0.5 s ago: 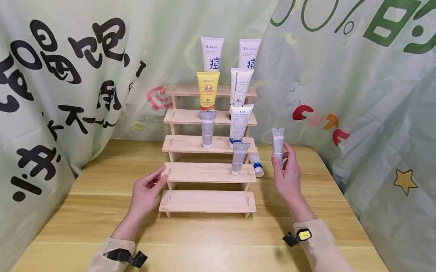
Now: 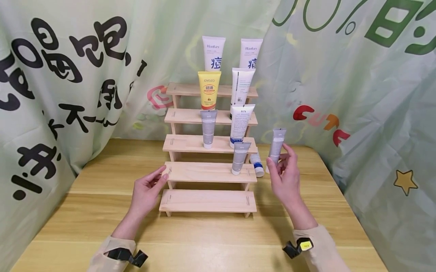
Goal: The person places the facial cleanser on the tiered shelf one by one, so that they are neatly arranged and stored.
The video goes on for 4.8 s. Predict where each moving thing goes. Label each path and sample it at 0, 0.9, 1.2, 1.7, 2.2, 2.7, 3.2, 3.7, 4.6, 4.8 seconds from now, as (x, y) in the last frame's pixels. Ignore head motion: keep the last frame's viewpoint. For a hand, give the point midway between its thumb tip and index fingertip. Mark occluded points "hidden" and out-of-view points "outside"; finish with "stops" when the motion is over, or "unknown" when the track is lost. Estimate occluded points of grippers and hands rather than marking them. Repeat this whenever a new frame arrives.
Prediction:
small gray cleanser tube: (276, 147) (256, 156) (237, 158) (216, 154) (210, 152) (208, 155) stops
right hand: (282, 153) (260, 161) (241, 165) (220, 159) (214, 155) (212, 156) (214, 159) (224, 166) (269, 156) (274, 154)

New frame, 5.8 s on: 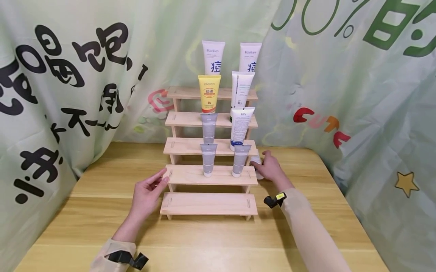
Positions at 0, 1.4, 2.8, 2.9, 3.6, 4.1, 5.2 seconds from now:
white cleanser tube with blue cap: (256, 162) (271, 148) (274, 154) (272, 155) (259, 167) (252, 175) (242, 185)
right hand: (263, 158) (278, 150) (280, 158) (279, 158) (264, 172) (257, 179) (245, 189)

